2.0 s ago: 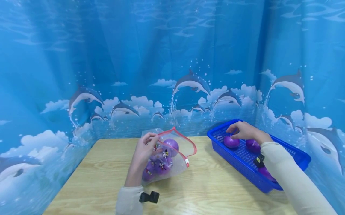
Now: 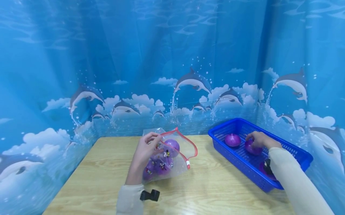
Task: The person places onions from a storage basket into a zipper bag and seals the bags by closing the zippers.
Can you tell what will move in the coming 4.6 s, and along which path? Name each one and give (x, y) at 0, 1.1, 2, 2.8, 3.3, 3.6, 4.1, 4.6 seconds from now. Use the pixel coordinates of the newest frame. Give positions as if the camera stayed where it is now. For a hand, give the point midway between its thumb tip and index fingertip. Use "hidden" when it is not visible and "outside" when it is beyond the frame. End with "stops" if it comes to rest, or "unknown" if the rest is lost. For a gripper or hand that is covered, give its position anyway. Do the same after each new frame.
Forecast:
dark purple onion: (253, 146) (251, 149) (250, 149) (246, 139) (236, 134) (230, 134) (222, 136) (208, 139)
right hand: (250, 144) (246, 146) (245, 146) (240, 136) (231, 133) (226, 134) (217, 134) (203, 137)

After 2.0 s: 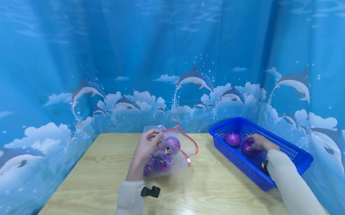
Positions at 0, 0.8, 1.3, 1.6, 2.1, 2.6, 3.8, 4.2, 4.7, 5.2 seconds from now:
dark purple onion: (251, 148) (247, 138) (237, 133) (232, 133) (223, 135) (210, 137) (192, 142) (189, 143) (185, 146) (181, 150)
right hand: (246, 145) (241, 136) (232, 132) (228, 132) (218, 133) (205, 136) (187, 141) (183, 142) (184, 144) (186, 149)

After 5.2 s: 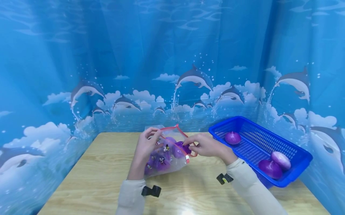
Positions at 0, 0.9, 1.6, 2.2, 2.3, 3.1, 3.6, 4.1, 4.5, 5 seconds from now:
bright purple onion: (232, 138) (232, 138) (232, 138) (232, 138) (232, 138) (238, 142) (239, 142) (237, 138) (234, 133) (223, 130)
right hand: (185, 148) (207, 129) (229, 135) (234, 140) (234, 140) (236, 142) (235, 143) (233, 139) (229, 134) (218, 129)

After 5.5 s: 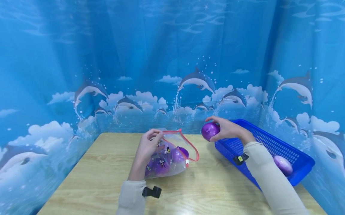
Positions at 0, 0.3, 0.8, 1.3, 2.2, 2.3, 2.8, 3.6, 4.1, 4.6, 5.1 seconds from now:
bright purple onion: (211, 131) (203, 133) (194, 136) (190, 138) (184, 143) (183, 143) (180, 143) (177, 143) (174, 143) (171, 143) (169, 143)
right hand: (207, 131) (200, 133) (190, 137) (186, 138) (182, 142) (182, 142) (181, 142) (179, 142) (178, 142) (178, 144) (177, 147)

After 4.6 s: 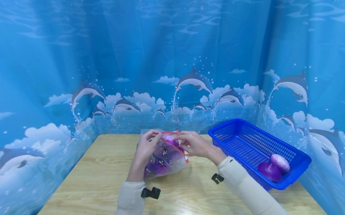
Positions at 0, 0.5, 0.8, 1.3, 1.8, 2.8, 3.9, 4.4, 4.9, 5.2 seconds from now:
purple and white onion: (280, 163) (280, 163) (280, 163) (280, 163) (280, 163) (280, 163) (276, 159) (275, 158) (271, 158) (264, 154)
right hand: (176, 144) (175, 147) (177, 146) (195, 141) (218, 141) (261, 151) (269, 158) (270, 157) (267, 155) (257, 150)

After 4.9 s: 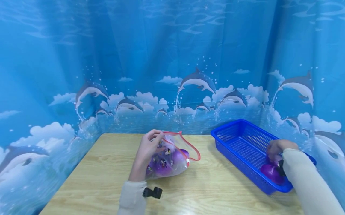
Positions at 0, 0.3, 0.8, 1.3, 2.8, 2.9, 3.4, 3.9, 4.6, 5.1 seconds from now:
purple and white onion: (275, 159) (268, 156) (251, 145) (242, 141) (200, 144) (198, 145) (190, 145) (181, 147) (176, 151) (173, 152)
right hand: (271, 157) (261, 151) (247, 142) (237, 138) (197, 143) (195, 143) (187, 145) (187, 145) (180, 151) (176, 153)

